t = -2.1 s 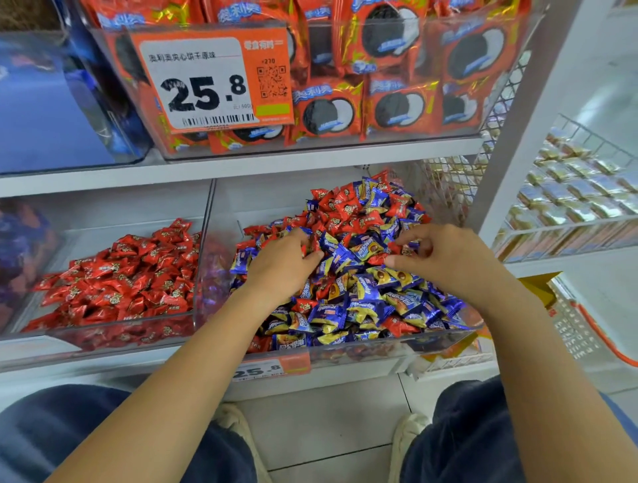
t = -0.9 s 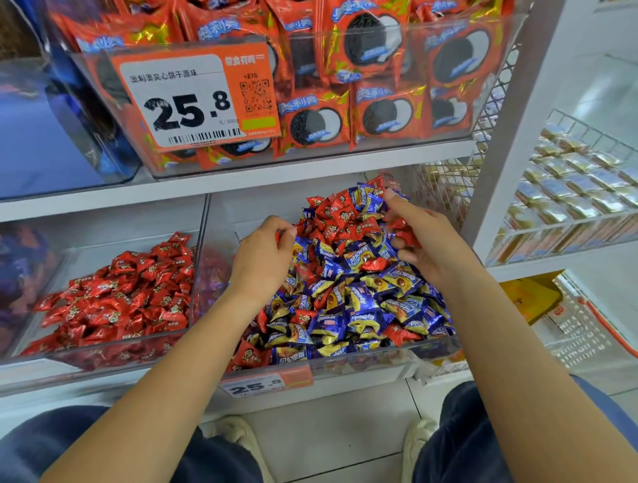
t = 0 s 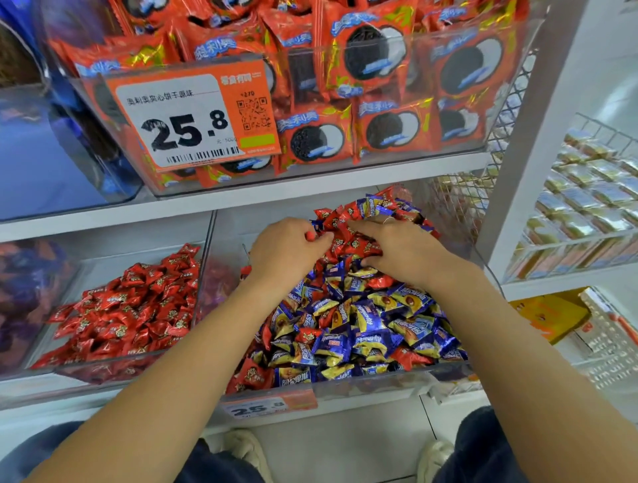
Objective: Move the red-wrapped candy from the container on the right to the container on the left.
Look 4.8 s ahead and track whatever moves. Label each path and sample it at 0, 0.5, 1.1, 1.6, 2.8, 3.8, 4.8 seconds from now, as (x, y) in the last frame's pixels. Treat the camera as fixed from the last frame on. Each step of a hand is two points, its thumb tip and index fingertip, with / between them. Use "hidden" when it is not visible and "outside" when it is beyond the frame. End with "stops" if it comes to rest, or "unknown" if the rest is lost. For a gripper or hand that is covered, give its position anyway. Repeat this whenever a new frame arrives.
handful of red-wrapped candies: (312, 235) (341, 228) (311, 251) (291, 254) (299, 260) (168, 274) (71, 303)
handful of red-wrapped candies: (367, 245) (353, 244) (399, 235) (407, 231) (355, 248) (295, 248) (124, 270)
left hand: (332, 231)/(313, 250) (353, 249)/(356, 224) (327, 247)/(329, 252) (297, 244)/(298, 250) (317, 260)/(311, 255) (197, 275)/(191, 263) (67, 280)/(86, 273)
right hand: (361, 259)/(346, 212) (359, 258)/(337, 224) (378, 242)/(377, 233) (385, 238)/(378, 229) (339, 256)/(335, 256) (279, 255)/(275, 258) (92, 288)/(119, 248)

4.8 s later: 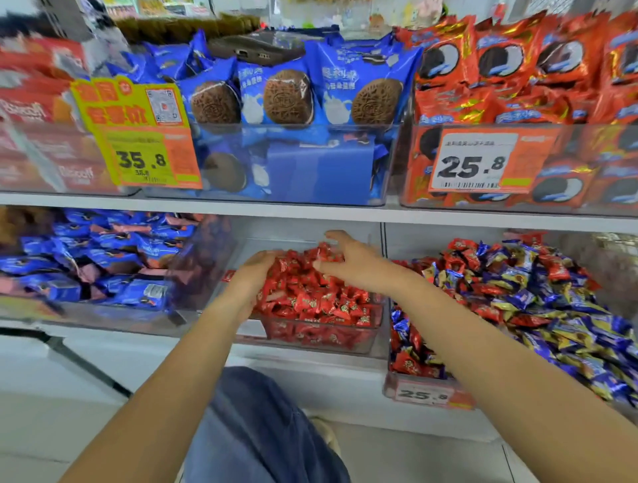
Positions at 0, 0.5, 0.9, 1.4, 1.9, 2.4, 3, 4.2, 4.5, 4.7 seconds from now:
handful of red-wrapped candies: hidden hidden hidden hidden (473, 303) (474, 297) (457, 276) (503, 302) (456, 280) (473, 294)
handful of red-wrapped candies: hidden hidden hidden hidden (526, 319) (587, 293) (489, 295) (596, 302) (596, 305) (584, 293)
left hand: (278, 252)/(288, 251) (344, 328)/(338, 280) (294, 298)/(294, 257) (412, 272)/(414, 267) (487, 303)/(466, 281) (485, 302)/(478, 289) (472, 275)/(448, 281) (519, 308)/(531, 296) (469, 280)/(472, 271) (488, 307)/(482, 272)
right hand: (311, 263)/(319, 237) (374, 288)/(363, 268) (375, 285)/(362, 275) (544, 305)/(526, 295) (511, 322)/(505, 297) (568, 295)/(573, 286) (483, 289)/(473, 285) (584, 304)/(571, 292) (568, 300)/(555, 292) (552, 284)/(550, 275)

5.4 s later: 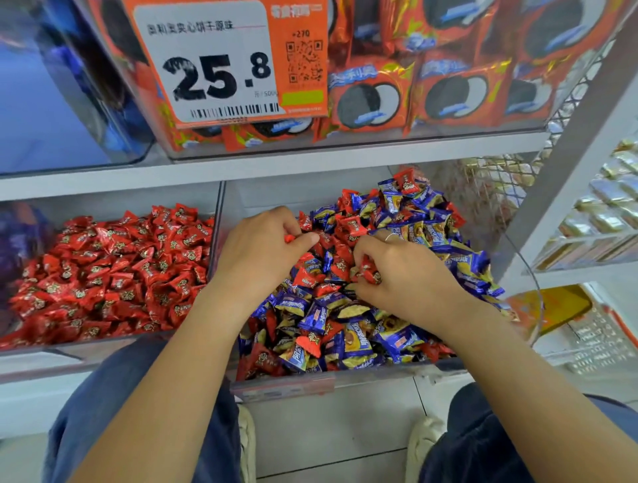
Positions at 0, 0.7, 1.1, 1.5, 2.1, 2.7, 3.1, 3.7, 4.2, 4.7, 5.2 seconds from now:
handful of red-wrapped candies: (293, 238) (310, 275) (310, 238) (318, 232) (247, 238) (86, 264) hidden hidden hidden hidden hidden
handful of red-wrapped candies: (367, 273) (344, 253) (348, 260) (367, 248) (361, 250) (148, 247) hidden hidden hidden hidden hidden
left hand: (317, 229)/(300, 234) (329, 281)/(304, 272) (309, 232)/(306, 230) (313, 256)/(330, 232) (272, 240)/(277, 238) (85, 241)/(106, 231) (144, 241)/(162, 234) (490, 341)/(511, 305) (404, 283)/(424, 255) (417, 280)/(445, 253) (434, 348)/(464, 343)
right hand: (355, 279)/(358, 264) (317, 266)/(336, 222) (338, 263)/(342, 231) (358, 253)/(354, 236) (340, 260)/(341, 244) (123, 260)/(127, 235) (345, 268)/(334, 262) (506, 251)/(513, 219) (512, 290)/(502, 268) stops

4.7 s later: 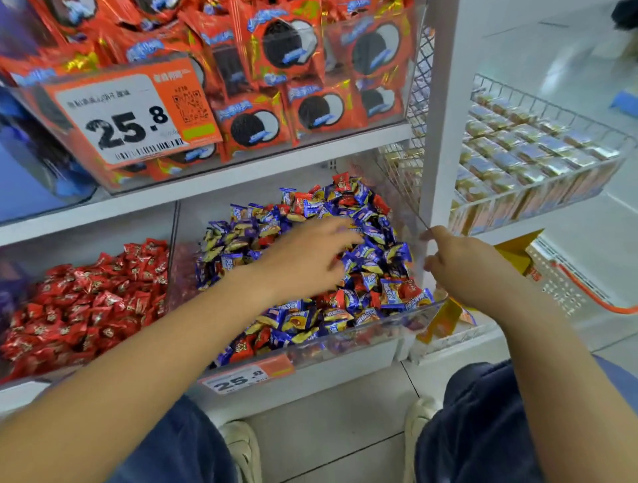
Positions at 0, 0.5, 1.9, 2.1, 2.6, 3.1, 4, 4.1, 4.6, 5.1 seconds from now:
handful of red-wrapped candies: hidden hidden hidden hidden hidden hidden (284, 256) (285, 263) (285, 250) (288, 272)
handful of red-wrapped candies: hidden hidden hidden hidden hidden hidden (339, 288) (334, 287) (348, 272) (340, 261)
left hand: (346, 259)/(367, 233) (384, 319)/(412, 311) (376, 332)/(407, 305) (377, 305)/(406, 283) (334, 255)/(344, 220) (288, 255)/(284, 243) (298, 257)/(293, 258) (299, 265)/(301, 254) (305, 259)/(293, 246) (303, 284)/(306, 275)
right hand: (435, 254)/(423, 238) (435, 256)/(424, 237) (436, 256)/(430, 240) (436, 257)/(428, 241) (432, 256)/(426, 238) (431, 241)/(430, 228) (329, 300)/(329, 287) (322, 298)/(313, 287) (334, 285)/(340, 279) (335, 255)/(330, 261)

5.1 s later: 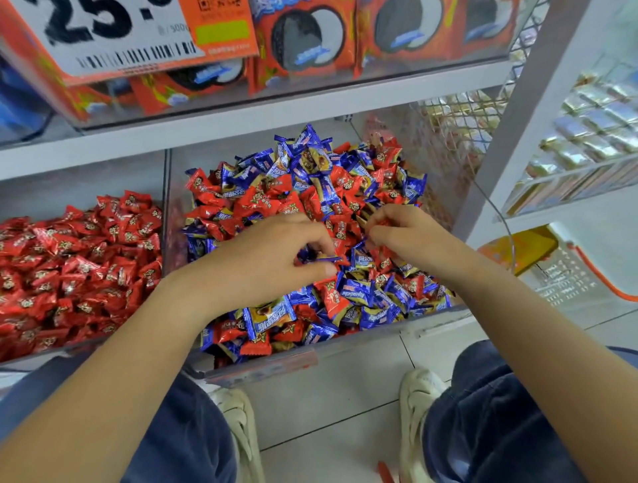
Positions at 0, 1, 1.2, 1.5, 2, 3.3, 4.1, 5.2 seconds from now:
handful of red-wrapped candies: (317, 251) (267, 203) (280, 216) (273, 209) (296, 225) (268, 228) (296, 246) (292, 264)
handful of red-wrapped candies: (375, 239) (373, 243) (365, 240) (339, 244) (357, 240) (382, 264) (354, 221) (372, 220)
left hand: (336, 267)/(338, 255) (284, 204)/(273, 169) (288, 219)/(277, 198) (266, 195)/(271, 188) (300, 231)/(298, 208) (289, 220)/(278, 224) (300, 258)/(313, 210) (295, 252)/(312, 237)
right hand: (368, 231)/(363, 238) (343, 243)/(369, 247) (339, 243)/(357, 242) (352, 267)/(315, 219) (347, 247)/(346, 233) (378, 272)/(355, 247) (331, 233)/(345, 232) (354, 227)/(352, 215)

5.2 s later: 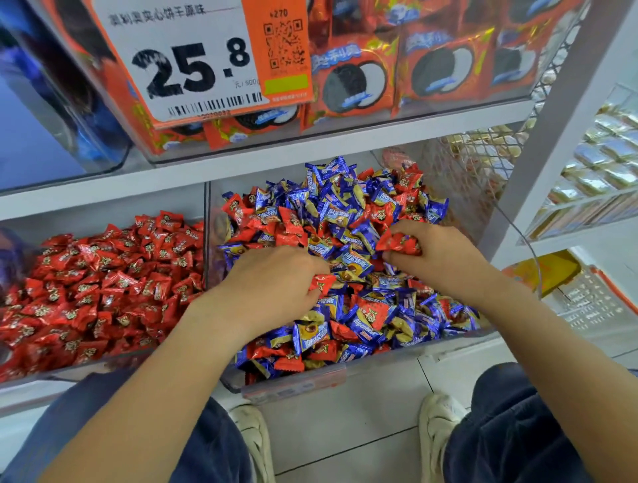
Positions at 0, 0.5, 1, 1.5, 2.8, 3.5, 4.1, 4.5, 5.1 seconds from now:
handful of red-wrapped candies: (321, 284) (308, 276) (336, 289) (332, 279) (81, 293) hidden hidden hidden hidden
handful of red-wrapped candies: (398, 243) (401, 258) (410, 268) (372, 306) (148, 292) hidden hidden hidden hidden
handful of red-wrapped candies: hidden hidden hidden hidden hidden (286, 216) (312, 241) (278, 222) (315, 246)
handful of red-wrapped candies: hidden hidden hidden hidden hidden (376, 224) (387, 231) (391, 232) (370, 236)
left hand: (325, 273)/(340, 258) (320, 276)/(330, 253) (341, 284)/(348, 264) (334, 273)/(328, 276) (83, 279)/(93, 267) (311, 218)/(262, 184) (321, 241)/(331, 218) (273, 217)/(284, 211) (321, 250)/(317, 232)
right hand: (381, 250)/(378, 238) (376, 267)/(380, 267) (385, 280)/(388, 279) (362, 318)/(342, 293) (172, 310)/(159, 261) (388, 275)/(382, 234) (388, 243)/(388, 217) (398, 232)/(382, 227) (355, 269)/(354, 245)

